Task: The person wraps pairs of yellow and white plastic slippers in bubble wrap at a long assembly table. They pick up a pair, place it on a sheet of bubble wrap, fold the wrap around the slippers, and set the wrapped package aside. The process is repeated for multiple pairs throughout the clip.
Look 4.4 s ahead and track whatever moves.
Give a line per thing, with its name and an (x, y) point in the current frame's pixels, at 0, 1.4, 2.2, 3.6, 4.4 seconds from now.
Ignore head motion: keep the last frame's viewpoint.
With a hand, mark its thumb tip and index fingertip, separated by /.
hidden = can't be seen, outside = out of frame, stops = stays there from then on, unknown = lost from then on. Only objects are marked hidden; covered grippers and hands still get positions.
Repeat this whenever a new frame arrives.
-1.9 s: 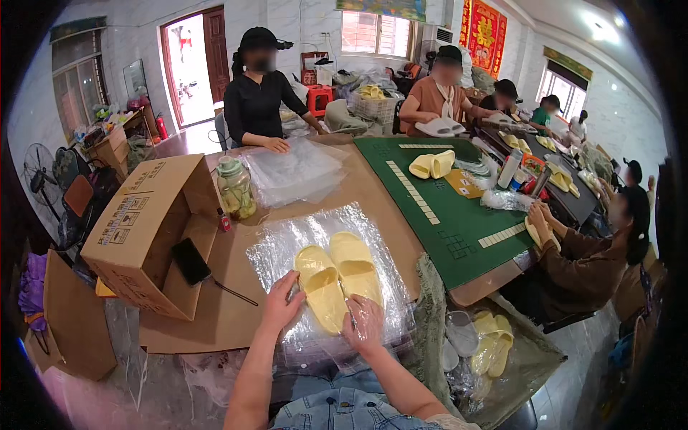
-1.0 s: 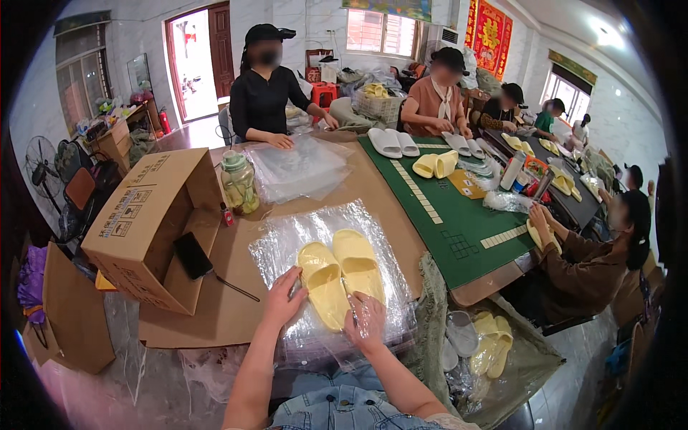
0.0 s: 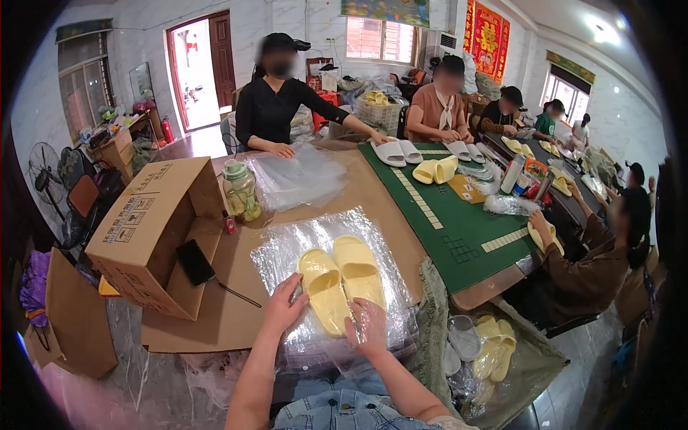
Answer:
pair of yellow slippers in clear plastic bag: (341, 283) (339, 284) (340, 283) (497, 350) (476, 338)
pair of yellow slippers: (546, 239) (546, 239) (546, 239) (546, 239) (468, 257)
right hand: (349, 320)/(350, 305) (335, 284)/(348, 280) (337, 284)/(348, 281) (506, 343)/(511, 344) (475, 263)/(482, 255)

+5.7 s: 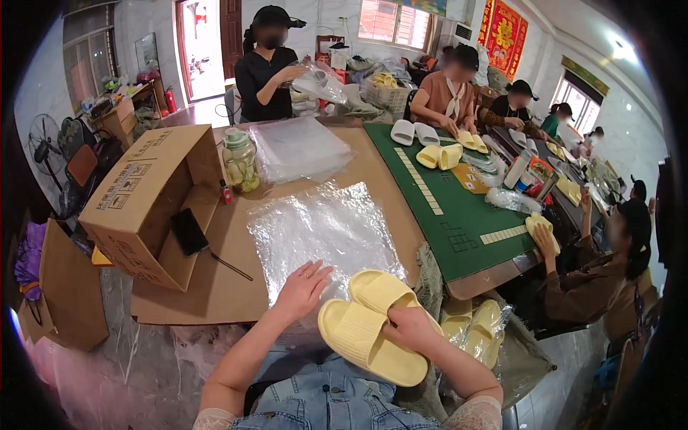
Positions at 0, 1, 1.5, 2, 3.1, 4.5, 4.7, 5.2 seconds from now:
pair of yellow slippers: (376, 326) (332, 254) stops
clear plastic bag: (323, 245) (327, 270) (331, 273) (328, 269) stops
left hand: (325, 283)/(330, 268) (317, 317)/(329, 299) (309, 282)/(305, 253) (307, 279)/(303, 253) stops
right hand: (382, 326)/(392, 321) (329, 253)/(339, 247) (326, 355)/(327, 352) (340, 281)/(348, 273) (350, 291)/(349, 288) stops

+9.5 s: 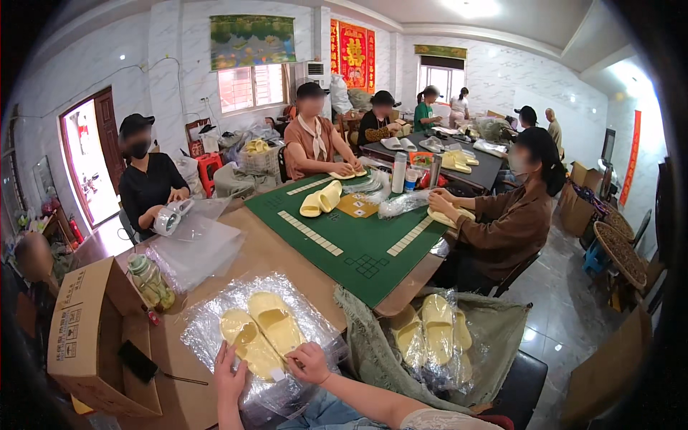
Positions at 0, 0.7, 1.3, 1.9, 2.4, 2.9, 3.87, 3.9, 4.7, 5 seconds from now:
right hand: (289, 358)/(289, 356) (287, 360)/(288, 356) (289, 359)/(288, 356) (289, 358)/(289, 356) (290, 360)/(289, 358) (288, 359)/(288, 356) (254, 339)/(271, 331) stops

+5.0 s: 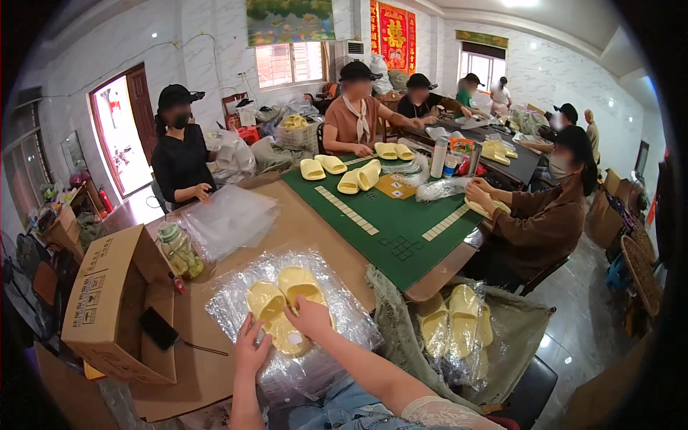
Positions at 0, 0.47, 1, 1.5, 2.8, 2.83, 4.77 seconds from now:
pair of yellow slippers: (288, 307) (288, 307) (288, 307) (287, 307) (485, 343) (474, 345) hidden
clear plastic bag: (290, 318) (290, 318) (290, 318) (289, 318) (488, 353) (477, 356) hidden
left hand: (270, 338)/(262, 322) (270, 338)/(262, 321) (270, 338)/(263, 321) (275, 338)/(267, 322) (277, 341)/(265, 323) (275, 341)/(263, 323) (279, 357)/(266, 337)
right hand: (284, 310)/(299, 307) (284, 309)/(299, 308) (283, 313)/(295, 304) (285, 310)/(297, 305) (486, 337)/(489, 340) (482, 341)/(485, 344) (355, 205)/(360, 192)

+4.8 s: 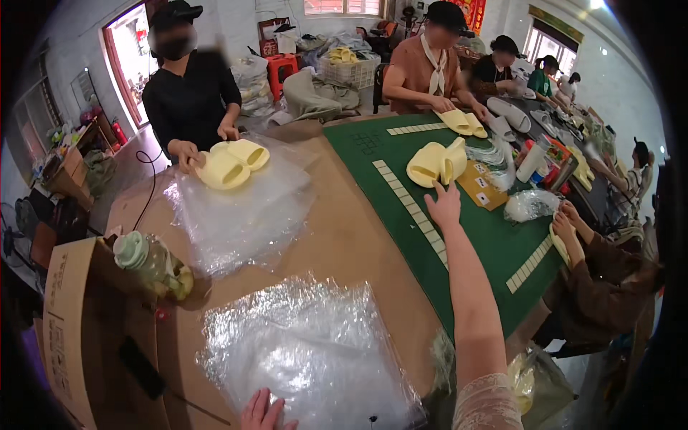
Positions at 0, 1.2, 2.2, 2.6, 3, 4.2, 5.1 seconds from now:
pair of yellow slippers: (436, 162) (420, 352) (420, 344) outside (335, 371) (370, 385) outside
left hand: (294, 424)/(280, 401) (297, 412)/(286, 392) (297, 404)/(286, 386) (292, 401)/(277, 380) (292, 399)/(275, 377) (320, 419)/(309, 399) (303, 402)/(307, 382)
right hand: (426, 198)/(436, 181) (450, 332)/(448, 313) (423, 327)/(432, 313) (392, 409)/(397, 388) (330, 357)/(345, 334) (380, 367)/(382, 363) outside

